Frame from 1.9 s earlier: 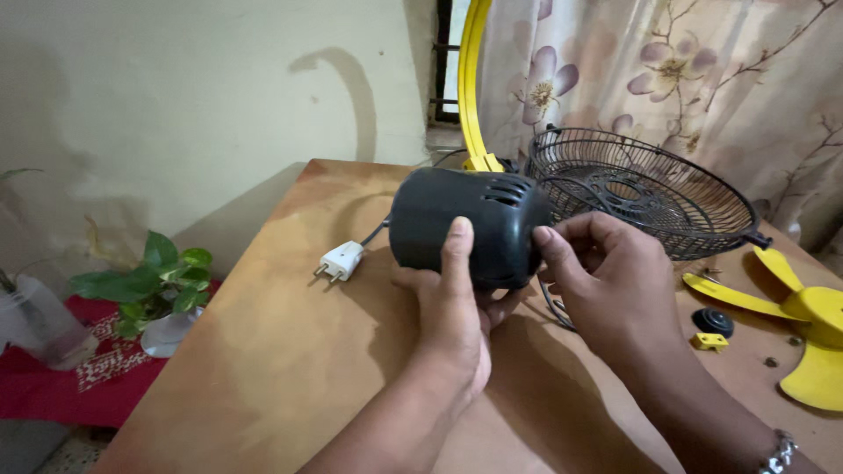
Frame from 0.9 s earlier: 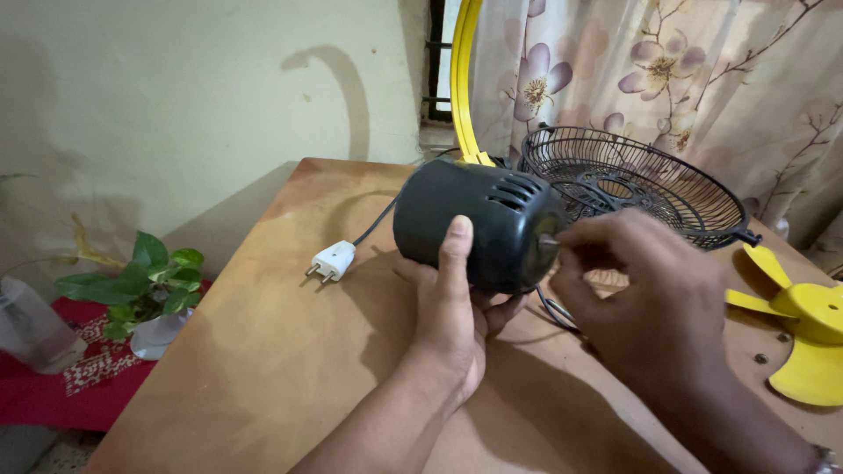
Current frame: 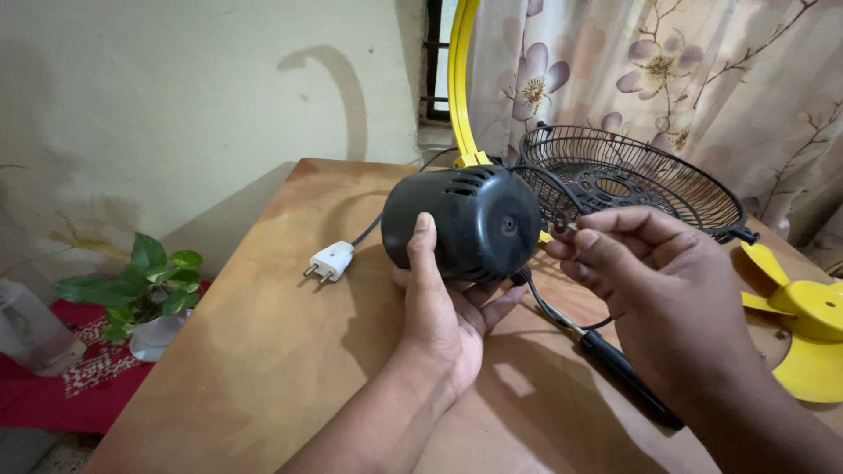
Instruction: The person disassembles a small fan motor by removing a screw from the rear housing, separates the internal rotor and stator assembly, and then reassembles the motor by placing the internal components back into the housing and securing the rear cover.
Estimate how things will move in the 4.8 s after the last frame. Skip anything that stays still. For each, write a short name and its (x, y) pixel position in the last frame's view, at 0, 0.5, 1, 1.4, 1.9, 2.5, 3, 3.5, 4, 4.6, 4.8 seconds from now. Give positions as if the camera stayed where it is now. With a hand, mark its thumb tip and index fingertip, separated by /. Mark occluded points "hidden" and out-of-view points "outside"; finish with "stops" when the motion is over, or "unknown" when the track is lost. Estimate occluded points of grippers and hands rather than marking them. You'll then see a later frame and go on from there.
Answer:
black plastic motor housing: (461, 224) (461, 224) (463, 224) (463, 224) (460, 223) (460, 223) (460, 225) (457, 224) (563, 214) (623, 231) (621, 228)
metal fan motor with shaft: hidden hidden hidden hidden hidden hidden hidden hidden (502, 182) (598, 187) (601, 188)
small screw with washer: (570, 228) (597, 207) (601, 237) (600, 247) (634, 236) (658, 266) (645, 322) stops
left hand: (418, 220)/(480, 230) (419, 221)/(483, 232) (419, 220)/(481, 231) (420, 221)/(480, 231) (420, 219)/(478, 228) (419, 221)/(480, 229) (418, 223)/(479, 236) (425, 225)/(479, 231) (582, 280)/(474, 212) (599, 164)/(570, 147) (606, 162)/(587, 157)
right hand: (590, 234)/(584, 228) (623, 224)/(608, 224) (615, 252)/(591, 259) (614, 256)/(585, 259) (655, 254)/(624, 257) (680, 264)/(645, 268) (643, 295)/(657, 290) (604, 262)/(605, 246) (632, 233)/(575, 195) (719, 226)/(613, 194) (717, 223)/(610, 195)

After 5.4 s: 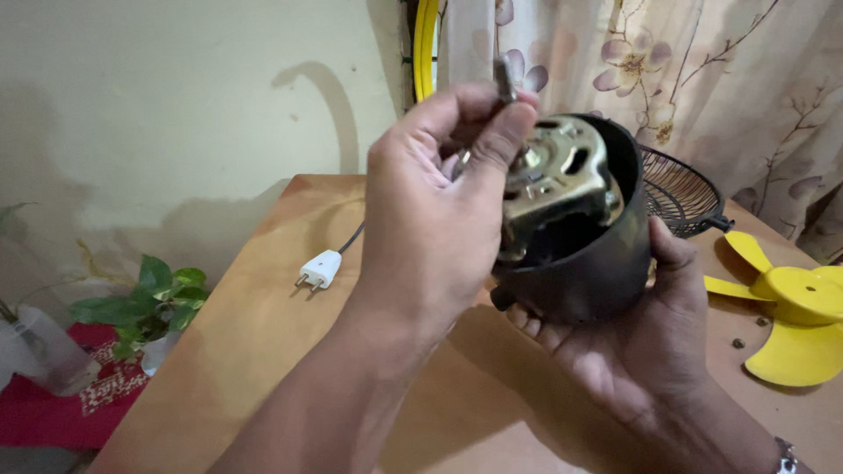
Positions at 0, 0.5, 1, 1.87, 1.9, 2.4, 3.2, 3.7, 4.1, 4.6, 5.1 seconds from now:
black plastic motor housing: (580, 244) (551, 255) (571, 207) (601, 176) (602, 177) (608, 168) (694, 158) (671, 167) (663, 172) (674, 159) (639, 179)
metal fan motor with shaft: (547, 184) (495, 141) (321, 124) (274, 146) (264, 140) (224, 50) (240, 37) (275, 27) (247, 22) (255, 47) (276, 120)
left hand: (532, 103)/(537, 106) (410, 20)/(430, 34) outside (116, 41)/(158, 46) (104, 37)/(149, 43) outside outside outside outside outside outside
right hand: (658, 216)/(546, 200) (640, 220)/(547, 209) (676, 196)/(579, 187) (710, 144)/(615, 155) (707, 146)/(613, 152) (684, 173)/(590, 163) (694, 150)/(608, 127) (680, 163)/(591, 162) (679, 166)/(600, 164) (686, 165)/(616, 154) (651, 186)/(579, 186)

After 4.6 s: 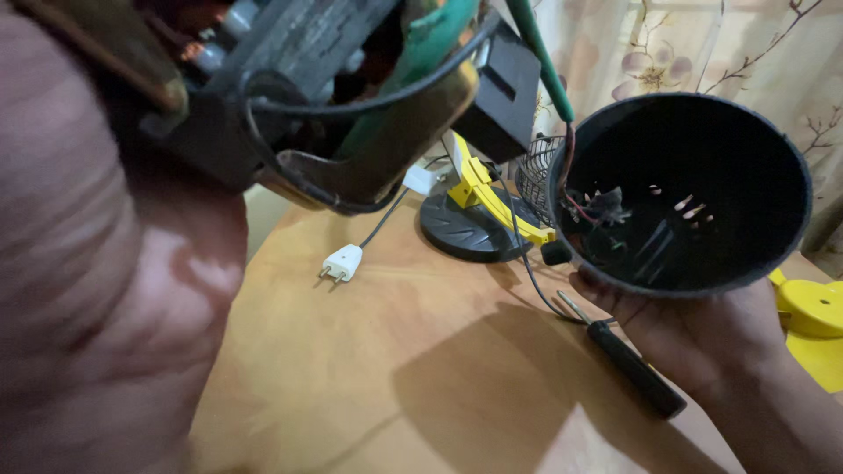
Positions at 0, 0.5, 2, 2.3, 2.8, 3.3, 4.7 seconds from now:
black plastic motor housing: (680, 195) (645, 213) (543, 311) (523, 319) (552, 332) stops
metal fan motor with shaft: (303, 79) (309, 147) (339, 344) (383, 251) (420, 301) (453, 300) (464, 302)
left hand: outside (133, 3)/(217, 20) (245, 333)/(273, 320) (291, 279)/(317, 264) (382, 274)/(430, 260) (404, 302)/(452, 288) (357, 285)/(473, 289)
right hand: (693, 201)/(623, 188) (658, 221)/(586, 218) (657, 252)/(632, 269) (605, 292)/(622, 281) (426, 408)/(492, 259) (469, 385)/(516, 276) (460, 388)/(530, 286)

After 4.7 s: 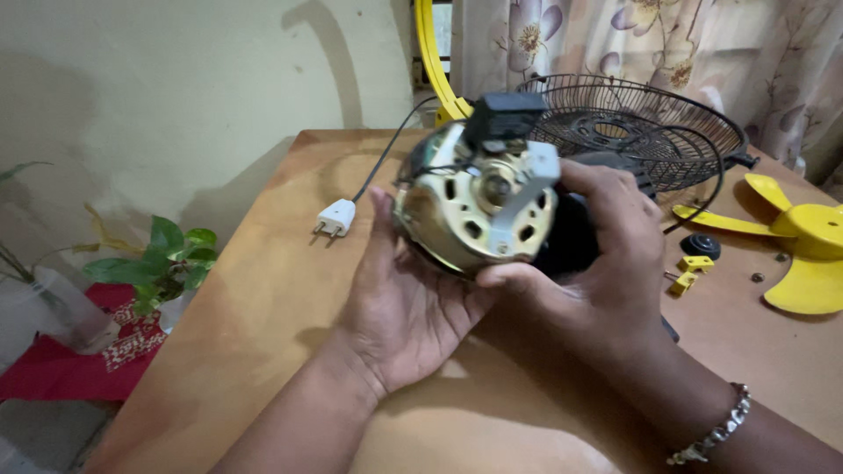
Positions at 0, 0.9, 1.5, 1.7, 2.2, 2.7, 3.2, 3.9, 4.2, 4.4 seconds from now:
metal fan motor with shaft: (477, 195) (464, 195) (444, 191) (438, 191) (458, 212) (460, 211) (465, 217) (405, 190) stops
left hand: (366, 183)/(485, 185) (356, 191)/(474, 193) (344, 196)/(450, 187) (339, 194)/(446, 191) (383, 217)/(451, 178) (386, 223)/(459, 191) (404, 213)/(464, 183) (313, 191)/(413, 175) (311, 190)/(419, 178) (312, 191)/(420, 176)
right hand: (475, 277)/(546, 174) (496, 245)/(542, 169) (494, 238)/(523, 176) (496, 237)/(517, 174) (580, 227)/(577, 160) (575, 228)/(574, 182) (580, 197)/(572, 179) (514, 237)/(546, 168) (511, 234)/(533, 181) (502, 237)/(518, 210)

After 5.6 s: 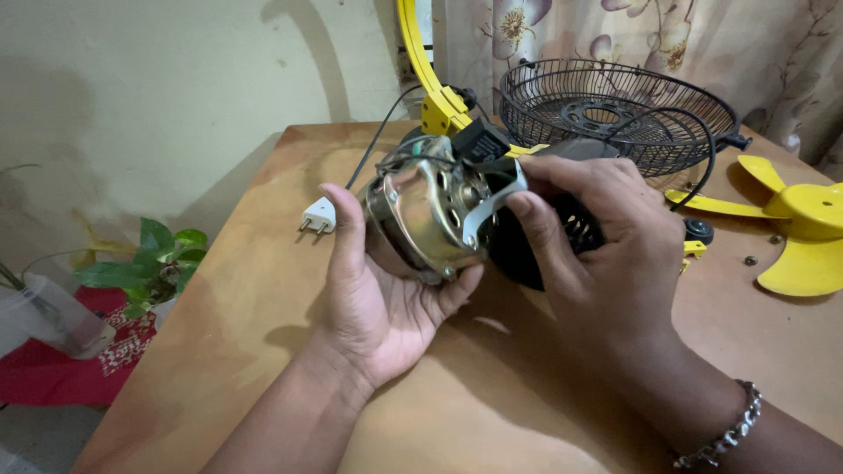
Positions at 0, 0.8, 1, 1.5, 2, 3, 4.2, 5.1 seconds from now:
metal fan motor with shaft: (424, 211) (375, 195) (371, 198) (386, 204) (402, 204) (420, 186) stops
left hand: (322, 187)/(435, 175) (265, 185)/(415, 171) (266, 181)/(413, 182) (289, 182)/(429, 182) (304, 186)/(421, 175) (493, 244)/(355, 152) (501, 263)/(342, 156) (501, 259)/(334, 146)
right hand: (516, 198)/(533, 167) (509, 205)/(518, 173) (509, 207)/(514, 177) (511, 208)/(516, 179) (451, 277)/(498, 144) (495, 239)/(507, 146) (496, 237)/(530, 138) (493, 234)/(530, 137)

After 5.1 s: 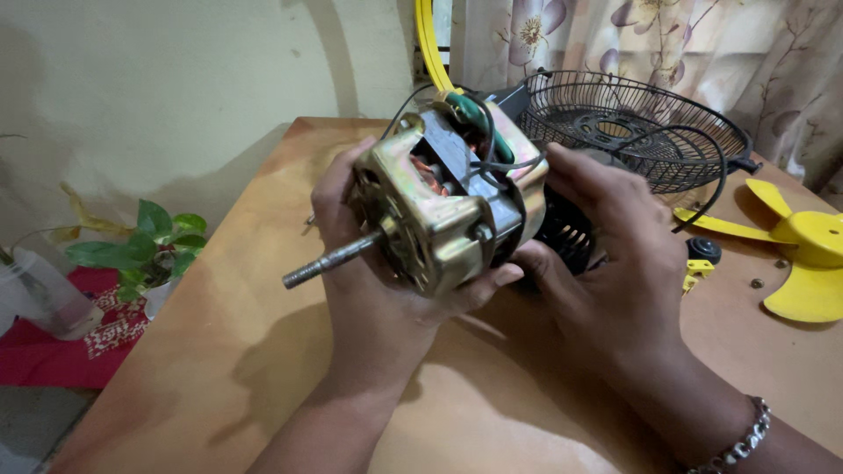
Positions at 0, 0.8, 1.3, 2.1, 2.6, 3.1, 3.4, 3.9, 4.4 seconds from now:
left hand: (526, 272)/(365, 148) (535, 283)/(378, 128) (537, 281)/(377, 125) (535, 280)/(374, 129) (534, 284)/(374, 132) (529, 284)/(377, 136) (525, 285)/(377, 143) stops
right hand: (512, 246)/(558, 151) (522, 244)/(573, 143) stops

